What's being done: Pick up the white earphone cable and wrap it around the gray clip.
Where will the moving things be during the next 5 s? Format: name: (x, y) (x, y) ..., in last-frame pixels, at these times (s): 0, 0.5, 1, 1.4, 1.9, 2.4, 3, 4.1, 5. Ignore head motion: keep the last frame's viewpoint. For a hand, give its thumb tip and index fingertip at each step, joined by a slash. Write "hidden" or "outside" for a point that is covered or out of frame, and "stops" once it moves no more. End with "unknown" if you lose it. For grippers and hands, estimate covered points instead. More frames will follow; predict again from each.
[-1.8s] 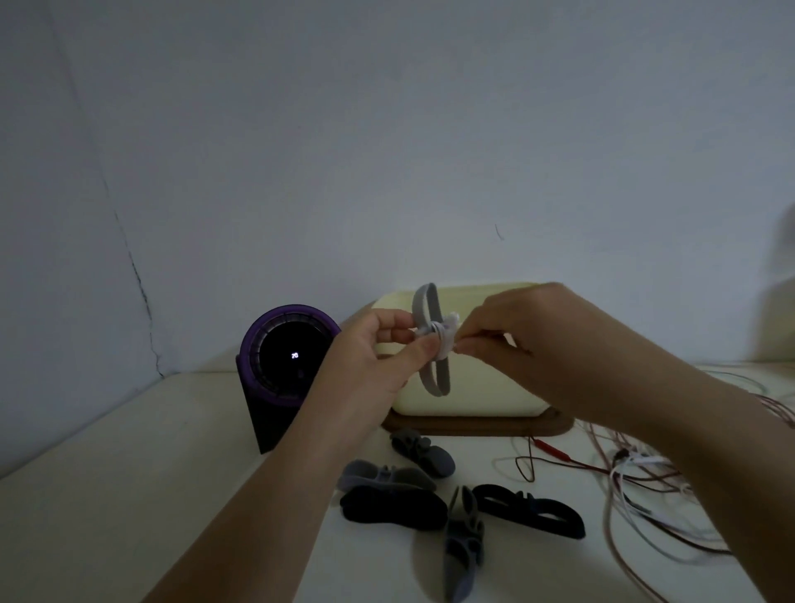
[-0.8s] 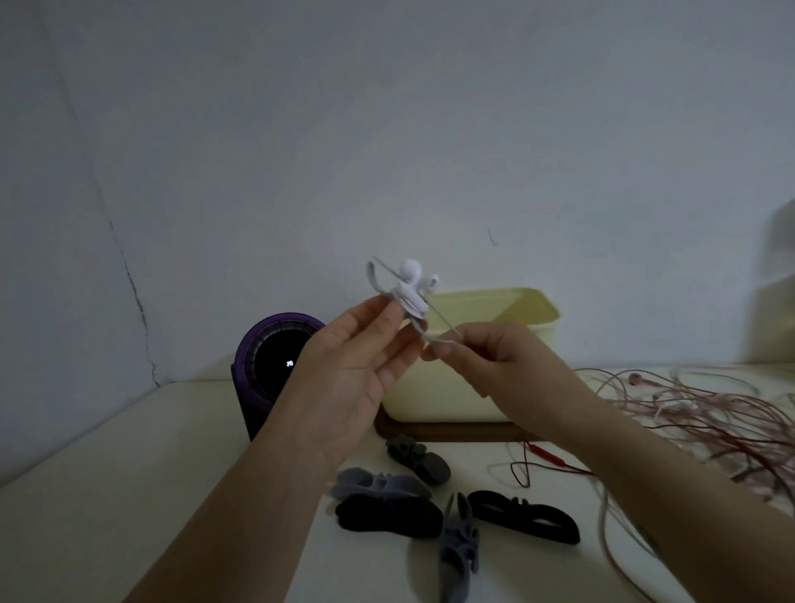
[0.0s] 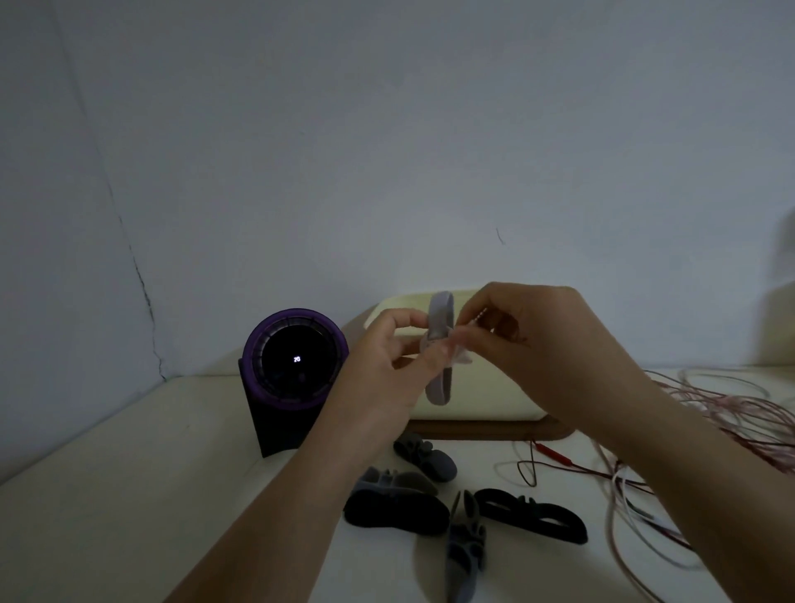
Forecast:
gray cable clip: (440, 347) (447, 337) (446, 360) (449, 364) (449, 358) (440, 352) (440, 354) (449, 305) (455, 298)
white earphones: (450, 347) (451, 341) (466, 358) (463, 371) (470, 361) (461, 350) (460, 344) (437, 307) (442, 307)
left hand: (462, 338)/(448, 322) (467, 350)/(482, 311) (471, 362)/(497, 342) (472, 374)/(493, 358) (482, 348)/(491, 342) (479, 343)/(489, 332) (488, 338)/(494, 340) (434, 296)/(452, 288) (437, 299)/(472, 281)
right hand: (446, 327)/(454, 327) (447, 319)/(449, 303) (452, 323)/(438, 324) (456, 336)/(447, 341) (457, 338)/(446, 336) (447, 323)/(440, 325) (450, 325)/(439, 307) (431, 330)/(431, 264) (450, 321)/(439, 237)

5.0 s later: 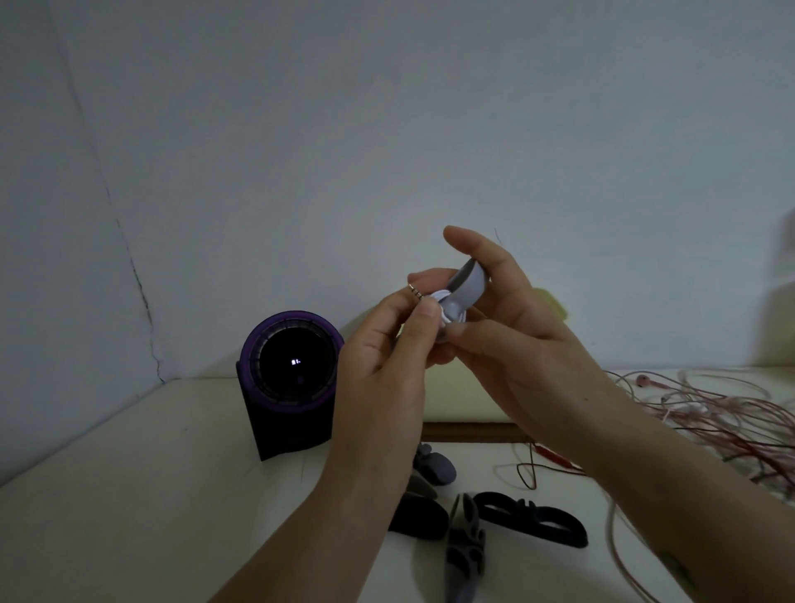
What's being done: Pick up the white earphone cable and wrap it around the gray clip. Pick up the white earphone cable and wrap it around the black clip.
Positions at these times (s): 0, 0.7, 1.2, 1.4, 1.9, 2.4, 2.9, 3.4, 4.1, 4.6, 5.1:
white earphones: (440, 310) (451, 308) (445, 315) (460, 298) hidden hidden hidden hidden hidden hidden hidden
white earphones with inline remote: (641, 505) (641, 505) (641, 505) (641, 505) (641, 505) (725, 505) (774, 379) outside outside outside (578, 200)
red and black earphones: (559, 463) (559, 463) (559, 463) (559, 463) (559, 463) (559, 463) (559, 463) outside (718, 426) (718, 426) (745, 464)
left hand: (434, 302)/(469, 283) (429, 296)/(461, 281) (420, 298)/(444, 294) (408, 303)/(422, 296) (436, 363)/(430, 321) (641, 461)/(624, 451) (611, 389)/(638, 385) (732, 429)/(731, 431) (606, 183)/(622, 187) (623, 194)/(648, 191) (408, 167)/(426, 159)
right hand: (447, 324)/(436, 239) (432, 332)/(412, 271) (468, 293)/(446, 294) (482, 275)/(470, 285) (535, 302)/(526, 297) (677, 472)/(660, 453) (713, 340)/(698, 336) (712, 227)/(694, 220) outside/(761, 258) (677, 271)/(635, 266) (688, 325)/(706, 354)

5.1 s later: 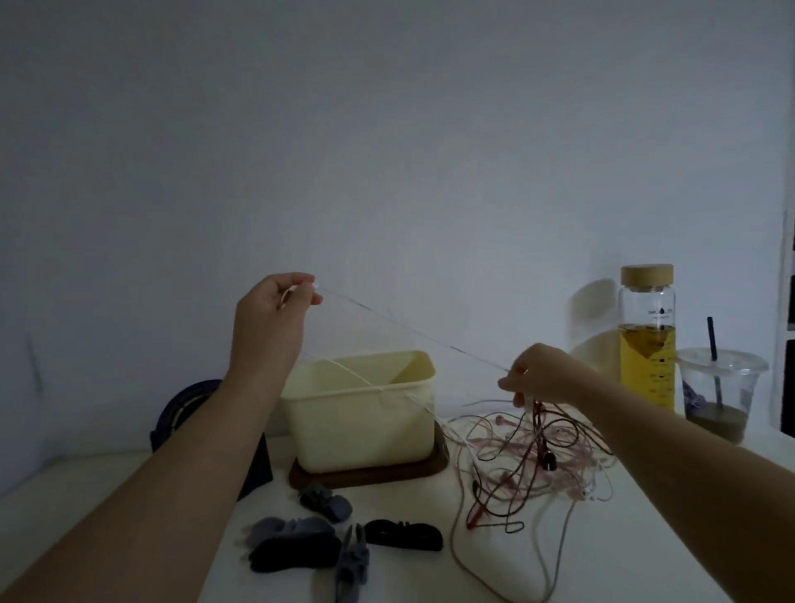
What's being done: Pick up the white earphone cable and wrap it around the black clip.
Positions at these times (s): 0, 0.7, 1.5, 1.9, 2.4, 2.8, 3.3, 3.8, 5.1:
white earphones with inline remote: (385, 318) (364, 284) (371, 326) (433, 393) (452, 340) (497, 307) (445, 325) (411, 324) (352, 280)
red and black earphones: (522, 466) (492, 434) (485, 503) stops
left hand: (304, 279)/(315, 276) (316, 308)/(335, 312) (275, 315)/(317, 375) (420, 316)/(426, 383) (489, 201)/(481, 262) (489, 246)/(499, 304) (428, 233)/(446, 287) (345, 261)/(366, 309) (271, 191)/(306, 236)
right hand: (500, 377)/(512, 396) (469, 265)/(456, 309) (538, 315)/(529, 355) (537, 362)/(537, 387) (550, 365)/(536, 375) (554, 324)/(538, 342) (510, 326)/(503, 354) (552, 351)/(563, 377) (453, 167)/(460, 202)

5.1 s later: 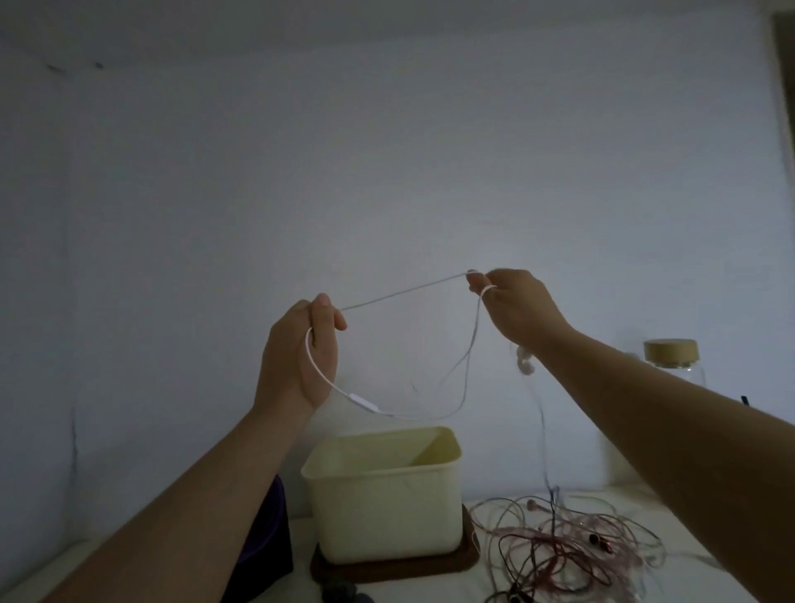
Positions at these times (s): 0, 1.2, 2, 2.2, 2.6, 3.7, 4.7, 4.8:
white earphones with inline remote: (385, 373) (176, 598) (313, 470) (328, 468) (368, 512) (375, 514) (368, 499) (370, 499)
left hand: (316, 295)/(342, 329) (128, 488)/(118, 540) (287, 536)/(296, 552) (264, 476)/(279, 491) (343, 489)/(347, 506) (347, 487)/(345, 495) (286, 511)/(284, 520) (288, 514)/(285, 523)
right hand: (472, 265)/(480, 291) (235, 505)/(236, 515) (354, 419)/(337, 417) (392, 449)/(375, 455) (318, 503)/(312, 479) (402, 539)/(399, 514) (421, 490)/(448, 507) (424, 476)/(454, 493)

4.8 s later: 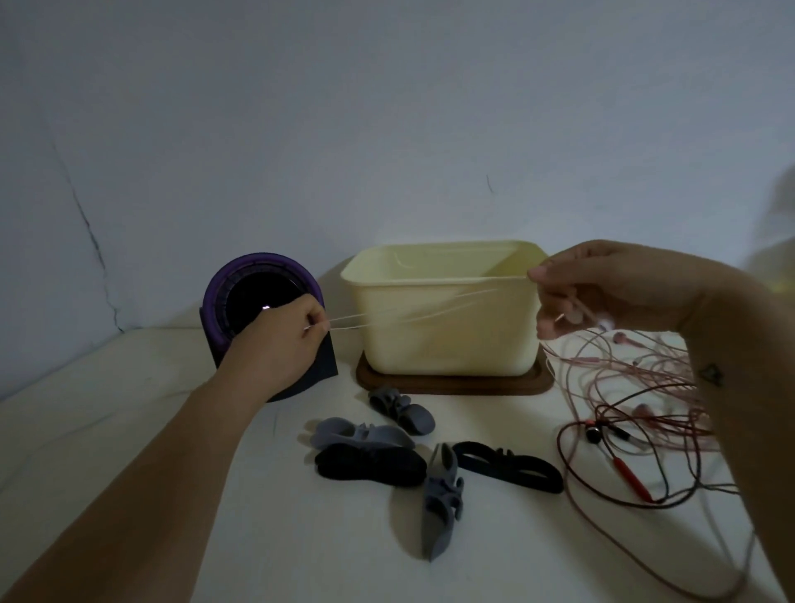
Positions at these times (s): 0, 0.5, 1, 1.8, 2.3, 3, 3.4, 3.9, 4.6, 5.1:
white earphones with inline remote: (435, 308) (506, 272) (469, 263) (463, 264) (434, 292) (425, 294) (427, 293) (406, 291) (384, 283) (391, 279)
black cable clip: (507, 465) (507, 465) (509, 468) (408, 309) (406, 284) (410, 281) (414, 282) (404, 263) (382, 257) (384, 254)
left hand: (328, 318)/(326, 328) (390, 366)/(396, 340) (494, 445)/(502, 418) (399, 315)/(435, 295) (416, 309)/(437, 268) (436, 274)/(452, 281) (451, 268)/(453, 287) (405, 256)/(419, 280) (374, 239)/(391, 242) (388, 254)/(394, 243)
right hand: (538, 275)/(568, 308) (520, 234)/(503, 250) (460, 244)/(446, 252) (463, 228)/(430, 217) (430, 254)/(386, 244) (413, 257)/(383, 233) (413, 247)/(385, 233) (436, 229)/(410, 222) (387, 265)/(375, 282) (394, 275)/(396, 276)

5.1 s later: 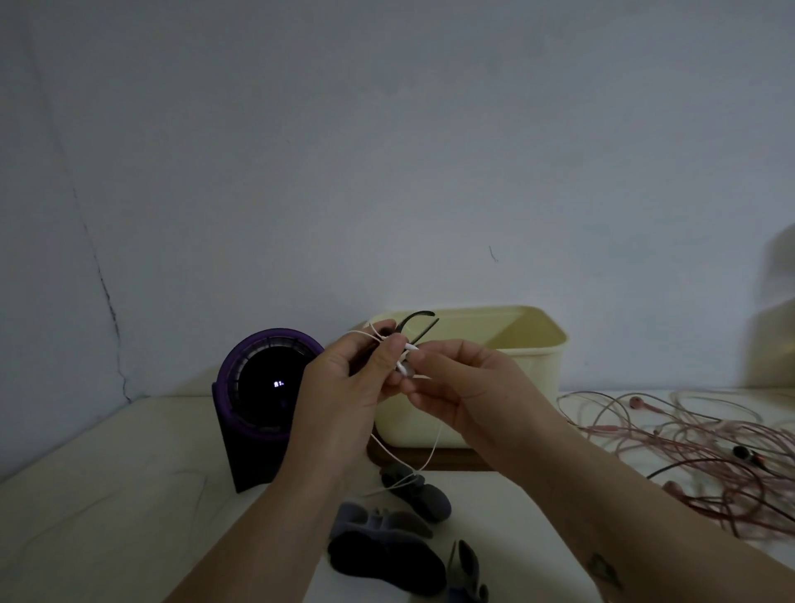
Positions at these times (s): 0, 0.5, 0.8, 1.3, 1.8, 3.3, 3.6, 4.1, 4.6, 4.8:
white earphones with inline remote: (404, 361) (397, 372) (387, 360) (405, 351) (404, 356) (411, 432) (415, 408) (433, 425) (409, 400) (414, 405)
black cable clip: (397, 339) (396, 346) (385, 337) (400, 333) (397, 340) (413, 432) (415, 407) (436, 406) (409, 383) (412, 390)
left hand: (400, 337)/(406, 324) (402, 338)/(406, 342) (383, 321)/(394, 329) (406, 331)/(409, 318) (407, 342)/(413, 335) (435, 458)/(439, 424) (424, 429)/(423, 380) (456, 433)/(485, 392) (423, 402)/(444, 376) (429, 408)/(445, 373)
right hand: (407, 357)/(409, 358) (398, 375)/(401, 366) (392, 362)/(392, 355) (407, 357)/(389, 359) (404, 372)/(393, 377) (427, 350)/(419, 352) (453, 343)/(445, 348) (405, 404)/(386, 417) (432, 383)/(433, 377) (452, 370)/(440, 381)

